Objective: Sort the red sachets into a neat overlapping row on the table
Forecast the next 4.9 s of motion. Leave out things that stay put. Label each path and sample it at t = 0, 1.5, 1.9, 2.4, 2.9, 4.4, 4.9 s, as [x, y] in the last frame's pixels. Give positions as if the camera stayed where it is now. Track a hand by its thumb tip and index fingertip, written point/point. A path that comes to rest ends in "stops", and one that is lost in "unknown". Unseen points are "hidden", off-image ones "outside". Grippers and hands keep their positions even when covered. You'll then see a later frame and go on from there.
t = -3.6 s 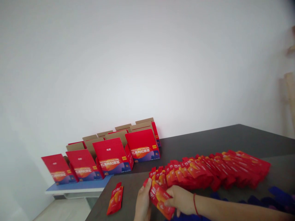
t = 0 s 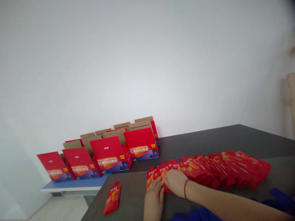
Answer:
red sachet: [112, 198] [137, 178] [141, 173] [161, 176] [170, 185] [176, 182] [172, 188]
left hand: [162, 189]/[165, 180] [133, 192]/[134, 181] [138, 188]/[138, 175] [160, 191]/[156, 173] [176, 194]/[175, 203] [169, 169]/[167, 170] [162, 167]/[164, 170]

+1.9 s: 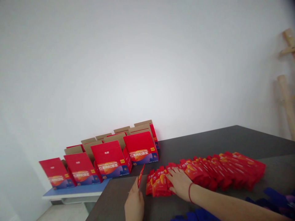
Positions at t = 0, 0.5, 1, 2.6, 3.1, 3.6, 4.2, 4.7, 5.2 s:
red sachet: [141, 177] [159, 179] [167, 186] [171, 184] [169, 190] [171, 177] [170, 174] hidden hidden
left hand: [138, 192]/[138, 179] [159, 195]/[155, 177] [174, 196]/[174, 206] [167, 172]/[166, 173] [161, 170]/[163, 174] [167, 171]/[168, 171] [167, 170]/[165, 174] [172, 183]/[165, 169] [179, 184]/[172, 167]
right hand: [170, 189]/[166, 176] [157, 185]/[157, 187] [172, 195]/[167, 190] [176, 202]/[182, 207] [173, 207]/[180, 215] [173, 188]/[177, 195] [220, 159]/[222, 164] [238, 159]/[235, 156] [240, 166]/[238, 168]

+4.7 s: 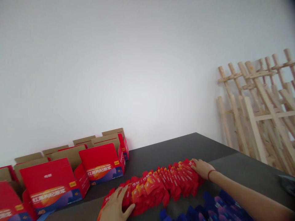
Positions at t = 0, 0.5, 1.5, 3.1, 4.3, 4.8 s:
row of overlapping red sachets: [159, 187] [163, 186] [162, 179] [165, 177] stops
left hand: [130, 204]/[127, 188] [136, 205]/[134, 184] [201, 195]/[188, 167] [210, 190]/[198, 166] [201, 190]/[195, 172] [204, 187]/[192, 167]
right hand: [192, 166]/[191, 163] [193, 173]/[192, 175] [198, 175]/[195, 163] [202, 171]/[200, 175] [200, 175]/[196, 166] [203, 174]/[196, 167]

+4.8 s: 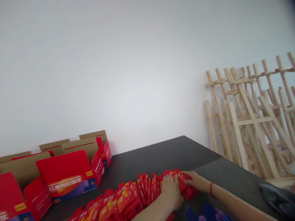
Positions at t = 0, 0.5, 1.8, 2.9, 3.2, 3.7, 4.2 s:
row of overlapping red sachets: [141, 194] [140, 193] [142, 191] [142, 191] [143, 191] stops
left hand: [187, 200]/[177, 176] [186, 211]/[178, 184] [190, 203]/[177, 184] [197, 213]/[179, 176] [191, 206]/[180, 176] [186, 188]/[184, 175] [192, 205]/[180, 171]
right hand: [187, 183]/[181, 174] [188, 184]/[183, 173] [188, 184]/[185, 171] [194, 182]/[190, 170] [194, 183]/[188, 171] [191, 183]/[186, 167] [187, 179]/[182, 169]

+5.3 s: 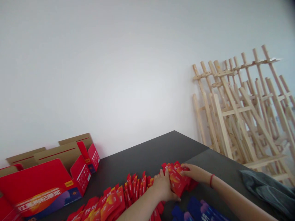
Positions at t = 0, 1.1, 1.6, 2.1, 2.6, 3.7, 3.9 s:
row of overlapping red sachets: [134, 192] [137, 199] [130, 197] [127, 202] [128, 199] [132, 205] [132, 205]
left hand: [180, 207]/[167, 168] [162, 198]/[163, 169] outside/[154, 185] outside/[155, 185] [163, 201]/[155, 181] [141, 174]/[136, 172] [142, 181]/[138, 179]
right hand: [181, 174]/[179, 170] [188, 188]/[178, 171] [168, 205]/[160, 189] [164, 192]/[162, 186] [158, 179]/[156, 176] outside/[136, 190] [149, 219]/[141, 191]

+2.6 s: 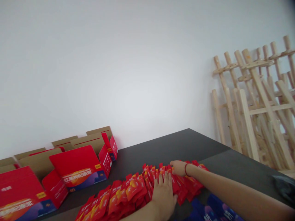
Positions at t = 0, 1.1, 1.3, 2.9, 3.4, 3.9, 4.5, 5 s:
row of overlapping red sachets: [146, 186] [149, 191] [150, 191] [143, 191] [146, 191] [145, 191] [144, 195] [143, 189]
left hand: [180, 192]/[171, 174] [156, 166]/[151, 164] [158, 172]/[154, 170] [169, 200]/[159, 174] [147, 173]/[140, 168] [147, 177]/[142, 168] [152, 181]/[148, 173] [187, 204]/[174, 163]
right hand: [174, 172]/[171, 170] [164, 209]/[153, 179] [166, 205]/[157, 180] unknown

